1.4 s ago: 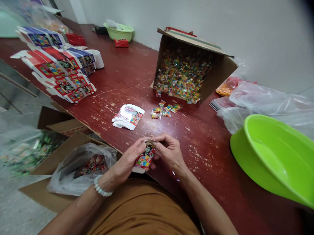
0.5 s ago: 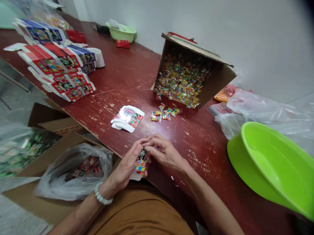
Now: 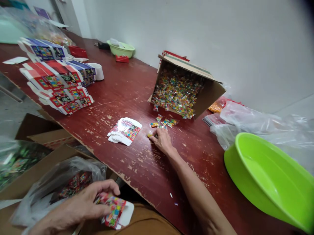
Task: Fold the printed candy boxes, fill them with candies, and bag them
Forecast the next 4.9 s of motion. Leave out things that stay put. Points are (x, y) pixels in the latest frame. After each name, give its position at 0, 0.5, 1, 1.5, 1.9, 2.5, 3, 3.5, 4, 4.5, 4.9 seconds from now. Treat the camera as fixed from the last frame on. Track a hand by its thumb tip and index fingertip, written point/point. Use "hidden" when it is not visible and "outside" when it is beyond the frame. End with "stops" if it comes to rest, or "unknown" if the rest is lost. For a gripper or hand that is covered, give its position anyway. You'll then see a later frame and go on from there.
red printed candy box: (113, 211) (123, 183) (128, 177) (132, 181) (130, 182) (127, 182) (65, 183) hidden hidden hidden hidden
red printed candy box: (128, 129) (128, 129) (128, 129) (128, 129) (128, 129) (128, 129) (128, 130) (130, 135) (133, 182) (133, 181) (136, 177)
small wrapped candy packet: (150, 136) (134, 172) (135, 165) hidden hidden hidden hidden hidden hidden hidden hidden
left hand: (115, 212)/(117, 202) (132, 183)/(133, 175) (129, 159)/(136, 160) (140, 162)/(143, 162) (130, 151)/(143, 160) (135, 158)/(144, 157) (74, 167)/(75, 161) (100, 152)/(101, 143) (136, 184)/(151, 181) (144, 183)/(145, 182) (149, 178)/(149, 176)
right hand: (150, 137)/(152, 137) (140, 166)/(136, 165) (142, 158)/(146, 156) (140, 169)/(140, 157) (139, 169)/(134, 170) (134, 172)/(132, 171) (133, 134)/(139, 123) (139, 130)/(144, 129) (141, 157)/(141, 152) (145, 165)/(141, 153) (144, 166)/(136, 163)

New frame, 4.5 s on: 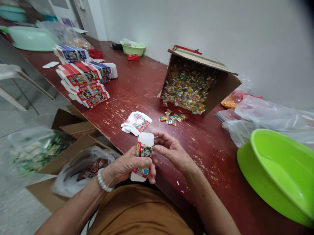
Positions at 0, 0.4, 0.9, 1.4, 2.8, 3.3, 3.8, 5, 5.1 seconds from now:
red printed candy box: (143, 159) (146, 157) (148, 157) (150, 158) (146, 157) (146, 155) (144, 158) (137, 159) (138, 159)
small wrapped candy packet: (162, 119) (162, 119) (162, 119) (162, 119) (162, 119) (162, 119) (162, 119) (145, 150) (143, 151)
left hand: (153, 162)/(153, 163) (157, 159)/(158, 159) (159, 158)/(159, 159) (163, 160)/(159, 160) (151, 145)/(149, 140) (146, 137)/(158, 147) (148, 140)/(154, 139) (143, 164)/(144, 157) (144, 164)/(146, 153)
right hand: (154, 147)/(150, 138) (153, 148)/(146, 147) (153, 147)/(147, 148) (153, 151)/(149, 155) (154, 146)/(155, 148) (150, 141)/(151, 142) (150, 148)/(148, 149) (145, 145)/(147, 144) (146, 146)/(144, 146)

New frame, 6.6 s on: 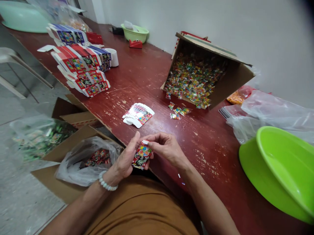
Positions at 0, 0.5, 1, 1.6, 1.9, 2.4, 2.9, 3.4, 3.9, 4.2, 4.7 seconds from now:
red printed candy box: (141, 114) (141, 114) (142, 114) (136, 144) (142, 150) (146, 148) (150, 144) (145, 155) (143, 152) (143, 149) (145, 161)
left hand: (141, 132)/(158, 139) (141, 138)/(148, 135) (100, 136)/(99, 132) (136, 138)/(149, 144) (145, 153)/(157, 154) (157, 149)/(156, 151) (153, 145)/(143, 129) (149, 143)/(148, 137) (145, 134)/(154, 137) (145, 135)/(153, 134) (149, 149)/(152, 147)
right hand: (145, 143)/(145, 144) (141, 152)/(140, 143) (143, 118)/(151, 113) (148, 127)/(151, 126) (151, 131)/(151, 128) (151, 141)/(150, 141) (155, 136)/(157, 130) (152, 141)/(154, 139) (147, 139)/(147, 141) (147, 137)/(150, 139) (164, 123)/(162, 125)

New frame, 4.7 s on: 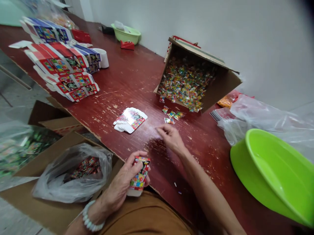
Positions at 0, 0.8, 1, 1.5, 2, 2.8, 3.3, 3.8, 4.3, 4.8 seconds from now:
red printed candy box: (139, 174) (123, 170) (132, 167) (133, 169) (133, 169) (129, 167) (130, 168) (131, 165) (115, 160) hidden
small wrapped candy packet: (169, 121) (142, 150) (143, 154) hidden hidden hidden hidden hidden hidden hidden
left hand: (143, 161)/(146, 156) (130, 170)/(134, 163) (140, 171)/(141, 163) (137, 153)/(144, 158) (135, 143)/(149, 148) (135, 144)/(145, 144) (132, 146)/(146, 152) (133, 149)/(143, 144) (116, 145)/(124, 141) (74, 149)/(75, 147)
right hand: (158, 129)/(156, 131) (148, 147)/(146, 145) (143, 157)/(138, 153) (146, 155)/(147, 142) (141, 158)/(136, 159) (134, 158)/(135, 154) (133, 155)/(134, 157) (134, 152)/(135, 156) (129, 148)/(126, 145) (138, 121)/(145, 117)

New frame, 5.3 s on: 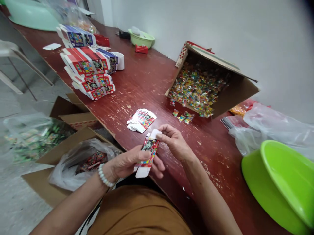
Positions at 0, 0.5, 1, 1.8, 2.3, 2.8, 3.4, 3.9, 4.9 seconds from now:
red printed candy box: (148, 153) (154, 159) (157, 154) (155, 166) (152, 161) (151, 163) (119, 194) (151, 164) (154, 169)
small wrapped candy packet: (187, 121) (187, 121) (187, 121) (187, 121) (187, 121) (187, 121) (187, 123) (159, 156) hidden
left hand: (150, 153)/(159, 160) (165, 162)/(164, 164) (159, 154)/(148, 137) (158, 152)/(152, 143) (151, 143)/(160, 158) (154, 150)/(156, 146) (124, 195)/(126, 187) (158, 169)/(157, 160) (160, 155)/(163, 156)
right hand: (158, 135)/(158, 132) (167, 145)/(159, 137) (162, 146)/(164, 138) (161, 151)/(161, 150) (156, 146)/(155, 148) (159, 144)/(157, 145) (189, 120)/(186, 120) (162, 150)/(162, 148) (164, 159)/(158, 147)

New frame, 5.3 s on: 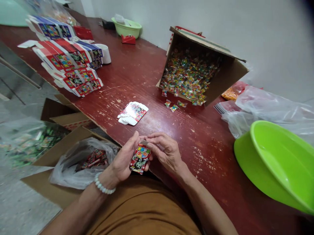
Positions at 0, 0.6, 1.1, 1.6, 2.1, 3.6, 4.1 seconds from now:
red printed candy box: (140, 159) (138, 159) (90, 152) hidden hidden hidden hidden
red printed candy box: (136, 112) (136, 112) (136, 112) (138, 114) (136, 153) (145, 156) (144, 152)
left hand: (141, 133)/(155, 139) (141, 135)/(154, 137) (96, 143)/(92, 136) (111, 130)/(109, 121) (142, 155)/(151, 152) (148, 140)/(144, 132) (145, 133)/(152, 143)
right hand: (148, 146)/(146, 146) (145, 148)/(143, 150) (144, 115)/(147, 109) (146, 108)/(151, 109) (143, 133)/(145, 132) (149, 138)/(151, 138) (148, 136)/(147, 137)

